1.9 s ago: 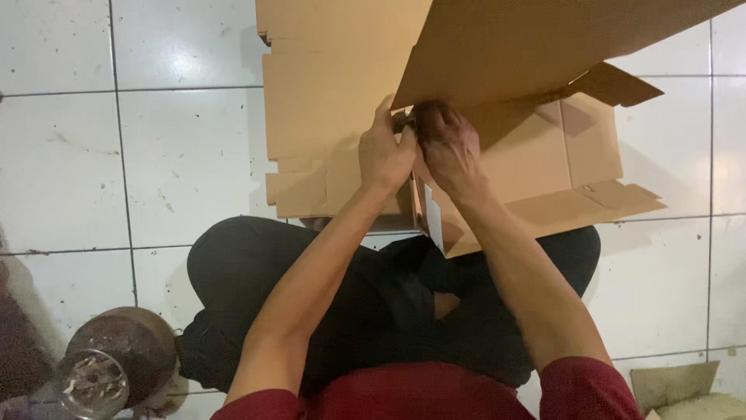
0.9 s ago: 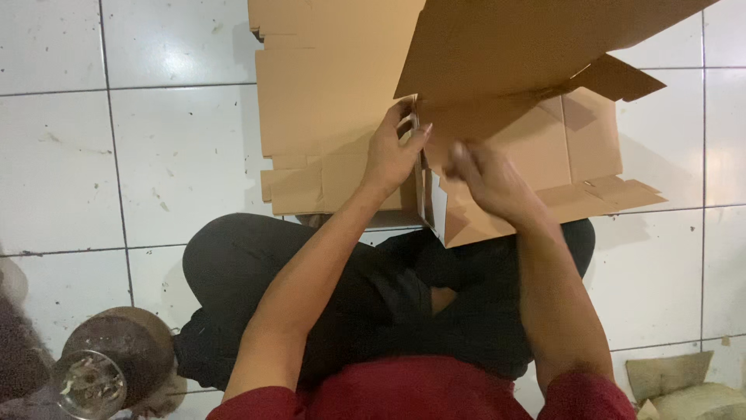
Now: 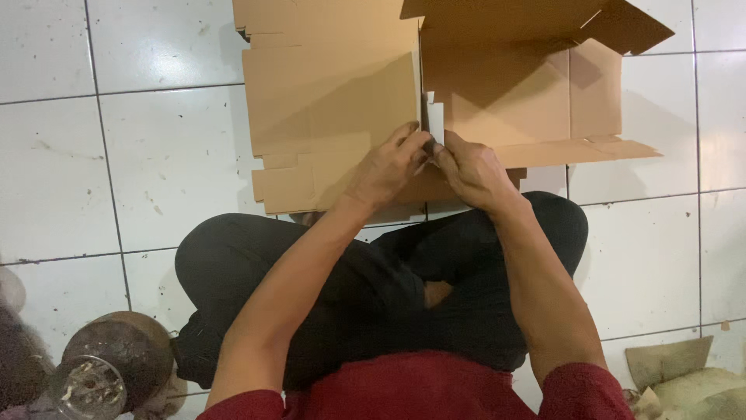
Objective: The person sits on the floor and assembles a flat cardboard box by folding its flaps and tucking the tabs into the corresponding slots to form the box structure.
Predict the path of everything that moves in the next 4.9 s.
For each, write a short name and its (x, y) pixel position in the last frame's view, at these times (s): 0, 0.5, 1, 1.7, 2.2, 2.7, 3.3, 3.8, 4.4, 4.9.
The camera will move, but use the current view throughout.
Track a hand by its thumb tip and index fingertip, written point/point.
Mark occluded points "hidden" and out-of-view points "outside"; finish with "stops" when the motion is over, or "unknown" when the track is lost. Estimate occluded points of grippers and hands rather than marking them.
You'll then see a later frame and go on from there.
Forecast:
left hand: (420, 152)/(430, 131) (413, 151)/(415, 154) (403, 155)/(412, 158) (401, 163)/(407, 151) (407, 162)/(411, 155) (409, 164)/(413, 154) (401, 162)/(407, 162) (401, 161)/(407, 158) (405, 164)/(417, 159) (403, 168)/(415, 160)
right hand: (432, 151)/(442, 156) (440, 129)/(452, 144) (437, 129)/(447, 145) (430, 128)/(443, 143) (440, 133)/(449, 140) (434, 135)/(444, 128) (426, 129)/(441, 135) (437, 131)/(449, 142) (441, 132)/(449, 143) (445, 143)/(454, 150)

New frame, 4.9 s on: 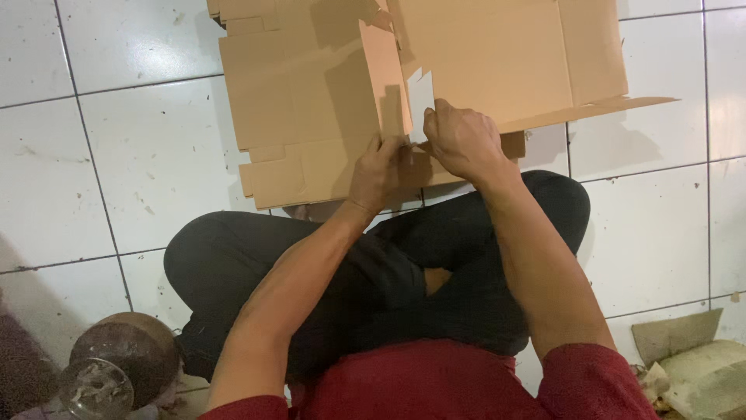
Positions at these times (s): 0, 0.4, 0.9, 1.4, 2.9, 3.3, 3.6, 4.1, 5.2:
left hand: (392, 153)/(405, 143) (394, 146)/(406, 135) (415, 153)/(416, 144) (413, 149)/(416, 143) (408, 152)/(414, 155) (410, 151)/(414, 156) (412, 150)/(415, 152) (416, 153)/(416, 151) (422, 157)/(420, 143)
right hand: (433, 124)/(444, 130) (415, 128)/(434, 128) (429, 104)/(443, 121) (431, 105)/(442, 122) (420, 95)/(432, 124) (421, 88)/(431, 116) (426, 88)/(432, 122) (430, 91)/(434, 118) (421, 120)/(428, 123)

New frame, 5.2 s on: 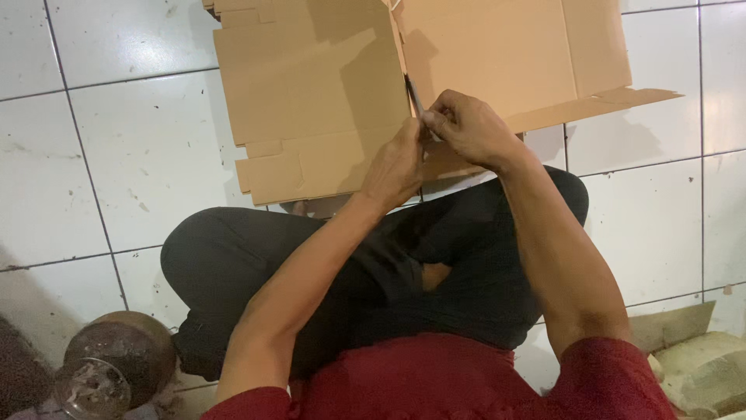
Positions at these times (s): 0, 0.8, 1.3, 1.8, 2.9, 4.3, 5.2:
partly folded brown cardboard box: (490, 36) (497, 35) (478, 44) (486, 46) (434, 51) (420, 62) (423, 70)
left hand: (422, 152)/(421, 138) (416, 116)/(416, 125) (399, 124)/(393, 136) (399, 125)/(396, 127) (374, 171)/(368, 169) (365, 184)/(356, 200) (371, 173)/(362, 178)
right hand: (422, 115)/(428, 118) (422, 107)/(428, 113) (428, 158)/(413, 143) (426, 150)/(427, 155) (408, 195)/(401, 170) (332, 141)/(345, 118) (410, 202)/(387, 193)

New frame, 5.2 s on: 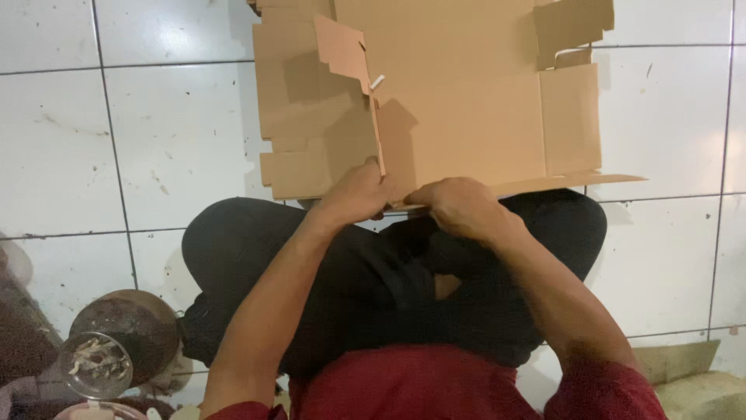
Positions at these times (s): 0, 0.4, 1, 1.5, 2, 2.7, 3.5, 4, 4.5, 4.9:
partly folded brown cardboard box: (458, 84) (465, 79) (466, 80) (466, 77) (460, 70) (464, 76) (442, 72) (433, 67) (428, 70) (434, 72)
left hand: (397, 180)/(386, 183) (394, 206)/(385, 149) (389, 191)/(393, 189) (394, 196)/(388, 198) (411, 201)/(408, 200) (407, 198)/(405, 200) (389, 194)/(380, 204) (362, 188)/(363, 203) (347, 193)/(349, 206) (353, 200)/(354, 202)
right hand: (431, 211)/(408, 201) (434, 206)/(404, 198) (430, 207)/(408, 201) (419, 209)/(399, 196) (441, 208)/(431, 196) (437, 203)/(430, 193) (665, 133)/(625, 140) (618, 126)/(600, 119) (578, 156)/(600, 152) (547, 166)/(584, 162)

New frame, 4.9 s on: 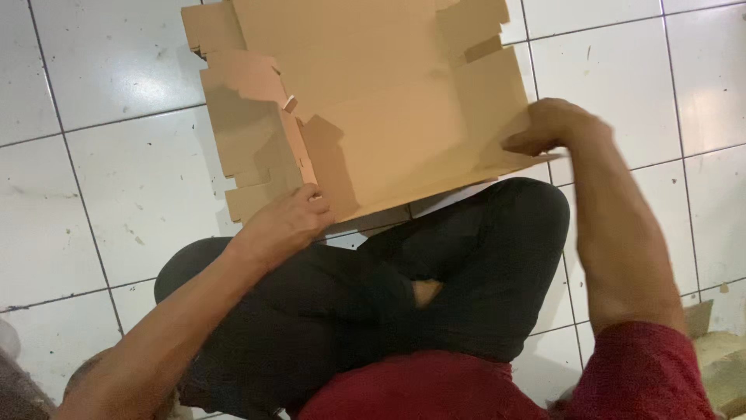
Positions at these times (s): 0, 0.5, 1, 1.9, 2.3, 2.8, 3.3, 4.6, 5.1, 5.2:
left hand: (318, 223)/(320, 225) (324, 224)/(325, 224) (318, 225)/(322, 227) (319, 223)/(321, 224) (317, 223)/(320, 223) (317, 223)/(323, 223) (323, 221)/(328, 221) (332, 192)/(333, 200) stops
right hand: (500, 161)/(535, 151) (490, 160)/(525, 128) (506, 165)/(516, 152) (487, 171)/(528, 140) (481, 157)/(520, 135) (435, 171)/(440, 137) (426, 161)/(449, 121) (367, 213)/(367, 211) (365, 220)/(358, 207) (360, 219)/(352, 207)

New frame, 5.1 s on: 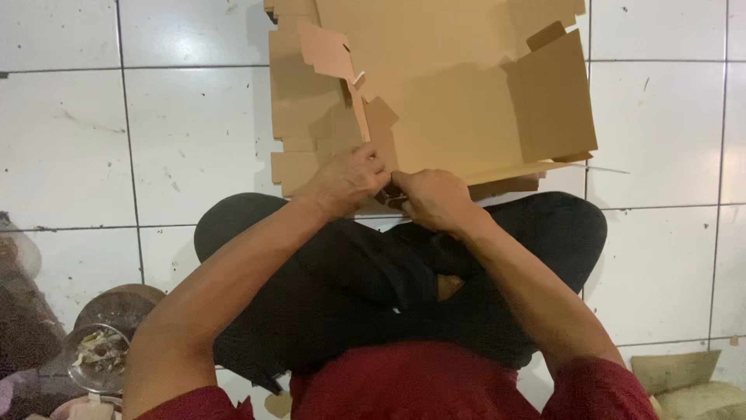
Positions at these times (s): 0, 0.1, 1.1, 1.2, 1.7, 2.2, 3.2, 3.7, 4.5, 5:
left hand: (372, 176)/(376, 180) (376, 174)/(377, 178) (317, 38)/(326, 41) (340, 40)/(338, 36) (360, 24)/(335, 30) (334, 15)/(343, 21) (353, 8)/(332, 23) (345, 24)/(328, 32) (368, 27)/(322, 27) (377, 84)/(348, 43)
right hand: (409, 201)/(403, 189) (404, 200)/(398, 187) (383, 195)/(396, 191) (384, 199)/(394, 195) (384, 199)/(397, 202) (383, 201)/(392, 199) stops

